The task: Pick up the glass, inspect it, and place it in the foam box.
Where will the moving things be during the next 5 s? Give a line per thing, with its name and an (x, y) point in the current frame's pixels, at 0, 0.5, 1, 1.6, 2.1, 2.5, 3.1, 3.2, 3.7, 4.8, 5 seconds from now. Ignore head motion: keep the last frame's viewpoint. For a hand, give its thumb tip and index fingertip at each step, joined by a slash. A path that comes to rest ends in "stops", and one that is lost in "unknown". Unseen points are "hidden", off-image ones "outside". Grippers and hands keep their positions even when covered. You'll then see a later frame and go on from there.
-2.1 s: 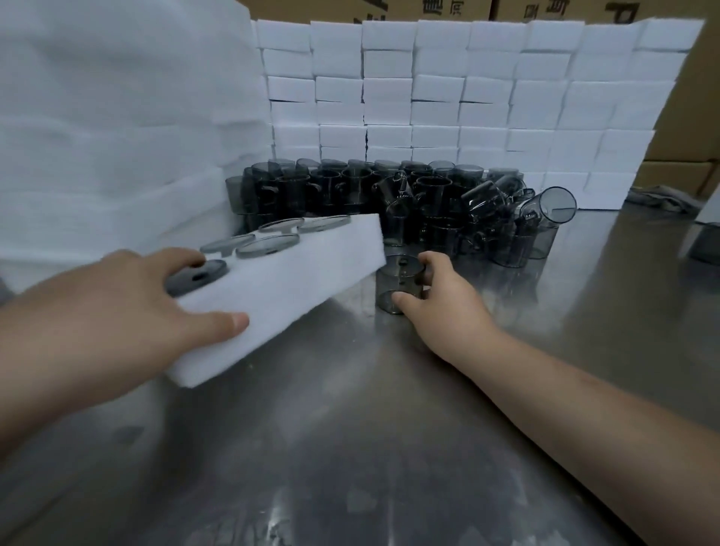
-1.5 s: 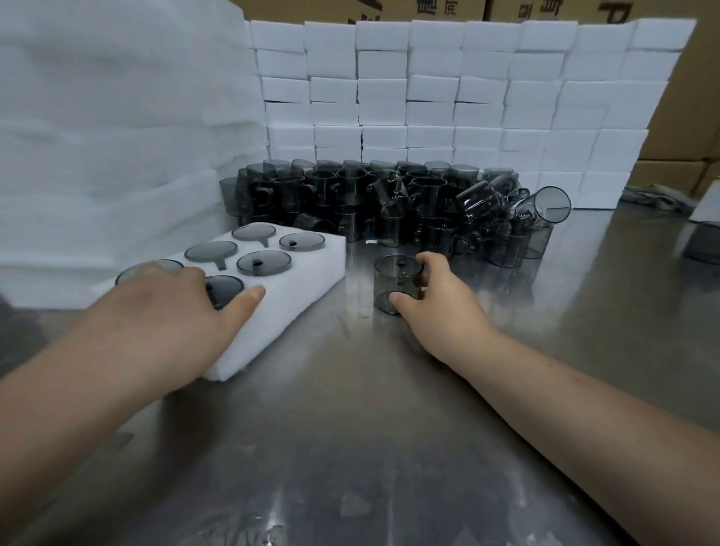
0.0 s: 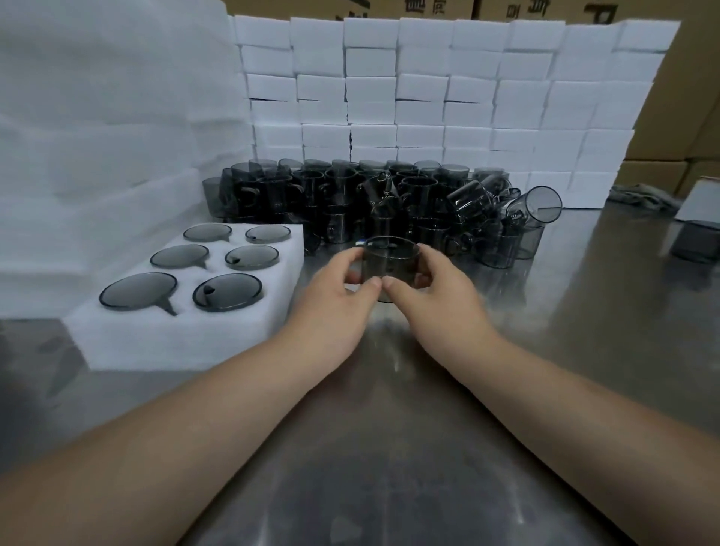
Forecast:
smoky gray glass mug: (389, 268) (384, 273) (376, 269) (375, 266) (390, 259) (392, 259) (387, 249) (376, 249) (362, 254) (370, 247) (378, 252)
left hand: (377, 271)/(376, 244) (400, 289)/(394, 263) (406, 272)/(365, 249) (379, 252)/(389, 266) (277, 262)/(261, 269) (299, 241)/(272, 249) (399, 271)/(396, 235) (392, 264)/(395, 244) (386, 249)/(382, 258) (353, 231)/(377, 243) (361, 235)/(376, 246)
right hand: (378, 275)/(385, 246) (405, 262)/(398, 251) (421, 249)/(421, 242) (380, 265)/(392, 259) (396, 259)/(406, 257) (396, 255)/(411, 256) (402, 252)/(392, 248) (417, 250)/(390, 236) (412, 275)/(382, 243) (419, 264)/(438, 229) (418, 248)/(422, 235)

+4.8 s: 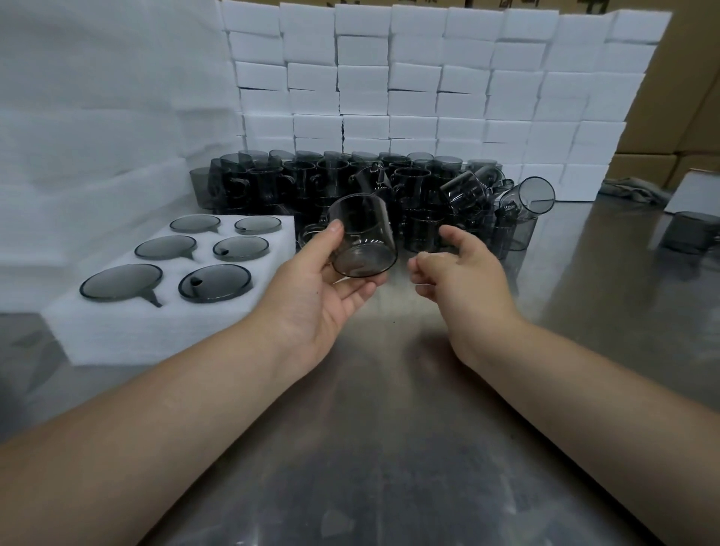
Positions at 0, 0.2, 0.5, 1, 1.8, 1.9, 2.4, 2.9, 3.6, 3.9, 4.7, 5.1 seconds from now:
smoky gray glass mug: (362, 235) (370, 240) (372, 242) (361, 236) (390, 242) (384, 241) (386, 246) (392, 241) (373, 245) (357, 235) (402, 263) (411, 228)
left hand: (345, 219)/(369, 231) (353, 223)/(368, 235) (350, 219)/(373, 230) (324, 212)/(389, 254) (351, 226)/(365, 229) (379, 239)/(378, 224) (339, 227)/(373, 234) (337, 226)/(365, 227) (402, 260)/(382, 245) (347, 221)/(378, 247) (386, 290)/(391, 219) (365, 275)/(357, 173)
right hand: (412, 254)/(431, 218) (411, 237)/(416, 225) (396, 258)/(401, 212) (390, 238)/(385, 218) (390, 246)/(406, 201) (388, 245)/(410, 199) (393, 238)/(408, 208) (399, 234)/(416, 201) (373, 283)/(374, 191) (419, 235)/(437, 185) (432, 211)/(390, 228) (437, 214)/(433, 196)

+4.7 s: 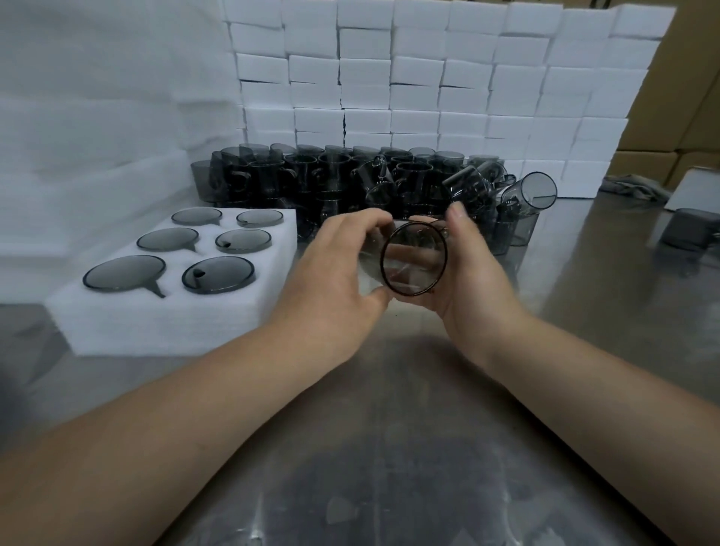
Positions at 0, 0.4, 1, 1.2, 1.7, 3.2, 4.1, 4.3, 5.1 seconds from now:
smoky gray glass mug: (405, 257) (414, 222) (431, 208) (412, 216) (407, 238) (384, 255) (418, 231) (418, 233) (402, 246)
left hand: (389, 283)/(395, 212) (368, 268)/(361, 166) (338, 173)/(313, 173) (379, 220)/(377, 172) (385, 228)/(399, 200) (389, 284)/(406, 241) (369, 219)/(375, 218) (368, 219)/(367, 243) (400, 249)/(394, 241)
right hand: (435, 204)/(393, 222) (440, 208)/(437, 189) (457, 209)/(457, 174) (438, 211)/(437, 188) (441, 196)/(420, 229) (403, 216)/(399, 249) (451, 200)/(424, 226) (450, 200)/(422, 229) (433, 203)/(429, 249)

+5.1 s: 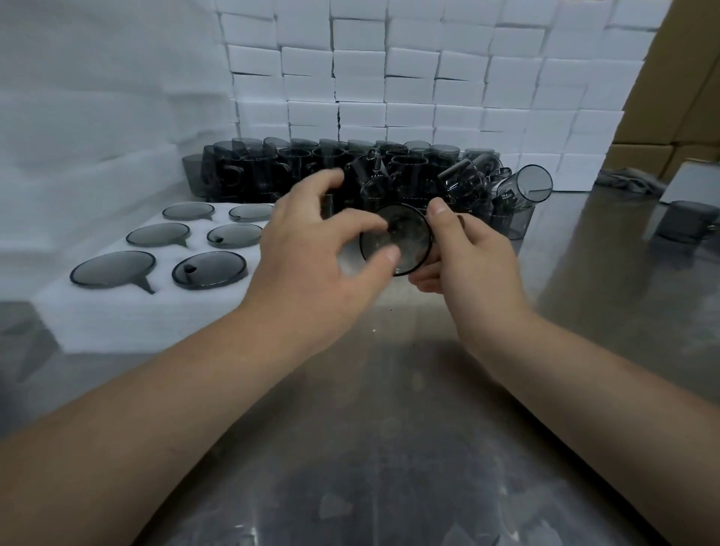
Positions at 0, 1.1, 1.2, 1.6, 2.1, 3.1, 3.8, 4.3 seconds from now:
smoky gray glass mug: (396, 240) (410, 229) (414, 227) (406, 234) (380, 221) (358, 222) (370, 238) (408, 229)
left hand: (394, 242)/(388, 235) (378, 247)/(367, 260) (378, 245)/(373, 259) (417, 289)/(400, 214) (377, 215)/(379, 245) (330, 201)/(378, 248) (403, 250)/(360, 227) (395, 256)/(370, 214)
right hand: (428, 196)/(424, 242) (447, 183)/(416, 226) (452, 180)/(420, 222) (441, 188)/(412, 231) (429, 204)/(406, 242) (391, 240)/(425, 194) (381, 232)/(362, 248) (408, 218)/(399, 218)

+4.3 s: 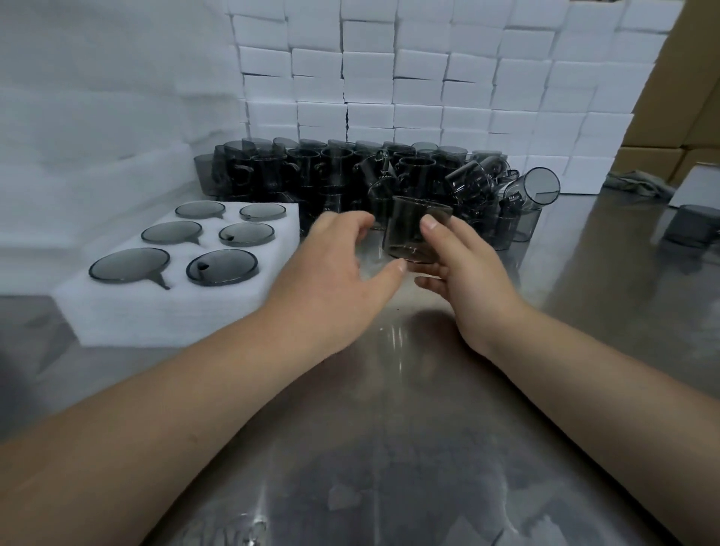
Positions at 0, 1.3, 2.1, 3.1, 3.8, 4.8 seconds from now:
smoky gray glass mug: (416, 230) hidden (457, 166) (349, 226) (316, 210) (319, 211)

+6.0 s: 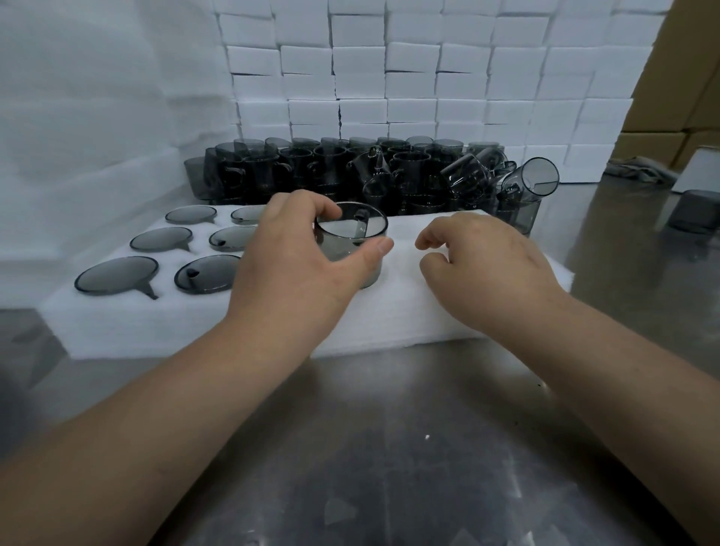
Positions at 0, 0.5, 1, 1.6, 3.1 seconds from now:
smoky gray glass mug: (351, 243) (353, 251) (352, 249) (351, 251) (279, 212)
left hand: (392, 242)/(349, 211) (398, 253)/(341, 199) (378, 251)/(351, 190) (377, 247)/(366, 200) (280, 145)/(242, 137)
right hand: (429, 243)/(409, 227) (427, 242)/(409, 229) (425, 241)/(407, 230) (421, 242)/(406, 230) (414, 242)/(417, 240)

